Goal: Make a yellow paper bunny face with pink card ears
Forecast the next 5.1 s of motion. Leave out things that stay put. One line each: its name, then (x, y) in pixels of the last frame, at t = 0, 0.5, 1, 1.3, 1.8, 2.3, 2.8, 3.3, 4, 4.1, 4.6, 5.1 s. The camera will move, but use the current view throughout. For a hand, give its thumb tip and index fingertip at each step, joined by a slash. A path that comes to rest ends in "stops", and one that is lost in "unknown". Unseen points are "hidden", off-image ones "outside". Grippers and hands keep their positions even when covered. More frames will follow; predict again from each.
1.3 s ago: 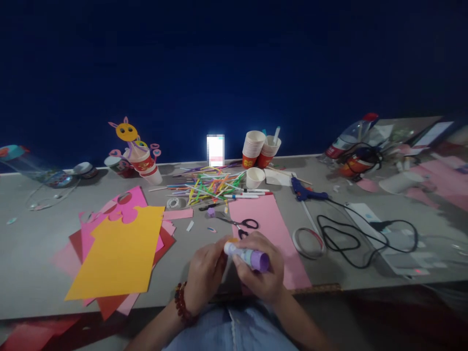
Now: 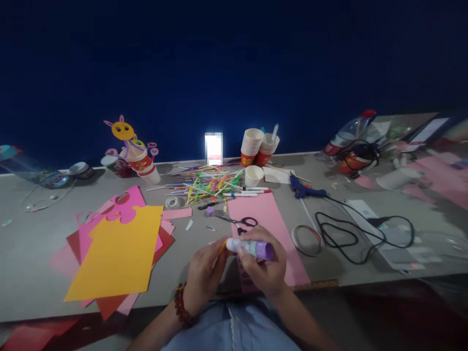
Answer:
yellow paper bunny face: (223, 248) (227, 249) (223, 247) (224, 247) (227, 249) (228, 250) (228, 250) (227, 249) (217, 241) (212, 239) (207, 216) (202, 209)
purple and white glue stick: (250, 249) (254, 248) (250, 247) (250, 248) (253, 247) (253, 251) (254, 252) (253, 251) (275, 245) (275, 235) (245, 228) (246, 234)
left hand: (226, 252)/(231, 240) (226, 252)/(230, 241) (224, 252)/(230, 241) (225, 253)/(231, 242) (225, 255)/(231, 242) (225, 255)/(232, 243) (225, 254)/(232, 244) (225, 254)/(232, 245) (217, 244)/(223, 239) (214, 237)/(219, 235) (207, 213)/(204, 215) (205, 207)/(214, 209)
right hand: (244, 247)/(244, 243) (244, 245)/(244, 243) (243, 245)/(244, 243) (242, 245)/(243, 244) (244, 244)/(246, 243) (243, 249)/(244, 247) (244, 251)/(243, 248) (244, 250)/(243, 248) (259, 240)/(262, 237) (267, 232)/(270, 228) (247, 228)/(246, 224) (246, 234)/(243, 228)

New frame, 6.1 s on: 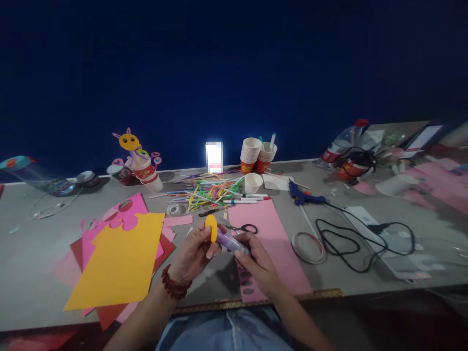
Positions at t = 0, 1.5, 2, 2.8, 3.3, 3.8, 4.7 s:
yellow paper bunny face: (211, 228) (199, 244) (192, 247) (201, 244) (207, 240) (215, 241) (226, 260)
purple and white glue stick: (234, 244) (285, 197) stops
purple glue stick cap: (220, 235) (279, 203) stops
pink card bunny ear: hidden hidden hidden (217, 238) hidden hidden (226, 245)
left hand: (211, 226)/(222, 231) (200, 244)/(197, 246) (196, 245)/(189, 250) (199, 252)/(198, 247) (205, 244)/(205, 242) (208, 250)/(208, 243) (219, 253)/(218, 244)
right hand: (238, 250)/(232, 241) (215, 240)/(212, 235) (215, 239)/(210, 234) (220, 237)/(221, 236) (213, 253)/(214, 258) (227, 246)/(227, 251) (235, 244)/(230, 246)

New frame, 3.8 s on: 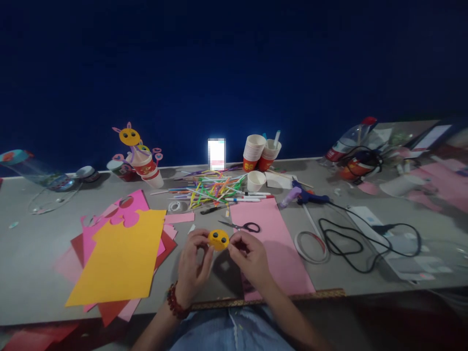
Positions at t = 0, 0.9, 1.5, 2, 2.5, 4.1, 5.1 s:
yellow paper bunny face: (219, 240) (230, 260) (232, 260) (233, 261) (233, 262) (203, 241) (221, 246)
pink card bunny ear: hidden (231, 245) (231, 243) (231, 243) (230, 244) (200, 226) (217, 231)
left hand: (211, 249)/(211, 242) (222, 252)/(222, 243) (225, 252)/(223, 241) (226, 252)/(225, 241) (226, 252)/(224, 241) (197, 237)/(192, 230) (213, 241)/(208, 234)
right hand: (230, 245)/(231, 250) (240, 244)/(234, 245) (239, 245)/(232, 240) stops

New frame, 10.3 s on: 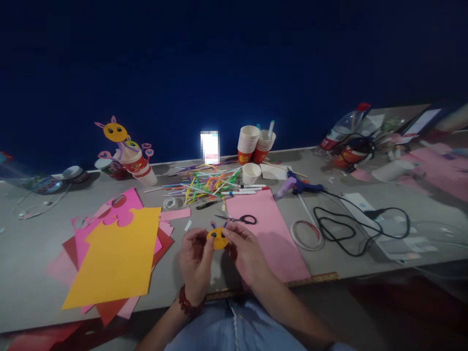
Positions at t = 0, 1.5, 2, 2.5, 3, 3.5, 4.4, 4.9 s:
yellow paper bunny face: (218, 239) (219, 240) (196, 251) (197, 249) (209, 257) (218, 244) (218, 237) (218, 233)
pink card bunny ear: (213, 225) (213, 225) (201, 229) (202, 227) (219, 234) (228, 228) (226, 222) (225, 220)
pink card bunny ear: (225, 224) (226, 225) (191, 232) (192, 230) (210, 239) (216, 226) (214, 222) (214, 220)
blue hot glue gun: (300, 185) (300, 185) (300, 185) (300, 185) (300, 185) (300, 185) (299, 185) (326, 174)
left hand: (210, 238)/(204, 232) (210, 236)/(205, 229) (207, 235)/(213, 228) (210, 239)/(214, 226) (219, 244)/(214, 251) (213, 240)/(222, 241) (218, 240)/(216, 240) (218, 237)/(216, 237)
right hand: (223, 231)/(227, 230) (229, 228)/(229, 231) (235, 233)/(244, 244) (242, 236)/(239, 251) (226, 248)/(223, 250) (230, 242)/(232, 244) (310, 193)/(302, 181) (322, 178)/(322, 170)

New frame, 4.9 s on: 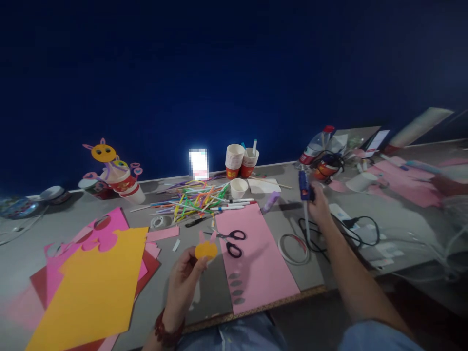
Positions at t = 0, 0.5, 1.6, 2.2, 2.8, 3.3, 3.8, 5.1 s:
yellow paper bunny face: (206, 252) (211, 248) (212, 252) (213, 252) (210, 253) (211, 253) (211, 253) (193, 246)
pink card bunny ear: (214, 237) (217, 233) (219, 238) (220, 238) (217, 237) (218, 237) (218, 237) (198, 228)
pink card bunny ear: (202, 238) (207, 232) (210, 238) (210, 237) (207, 238) (207, 238) (208, 238) (185, 230)
blue hot glue gun: (305, 187) (296, 262) (246, 266) (247, 266) (251, 268) (250, 268) (251, 267) (315, 202)
left hand: (206, 256)/(205, 257) (209, 254)/(209, 256) (211, 259)/(211, 266) (211, 260)/(211, 266) (208, 259)/(209, 264) (208, 260)/(209, 265) (209, 260)/(209, 265) (193, 251)/(191, 245)
right hand: (302, 191)/(302, 184) (281, 260)/(284, 257) (244, 274)/(254, 274) (245, 274)/(255, 274) (248, 273)/(255, 273) (248, 274)/(256, 274) (248, 272)/(256, 272) (306, 205)/(312, 201)

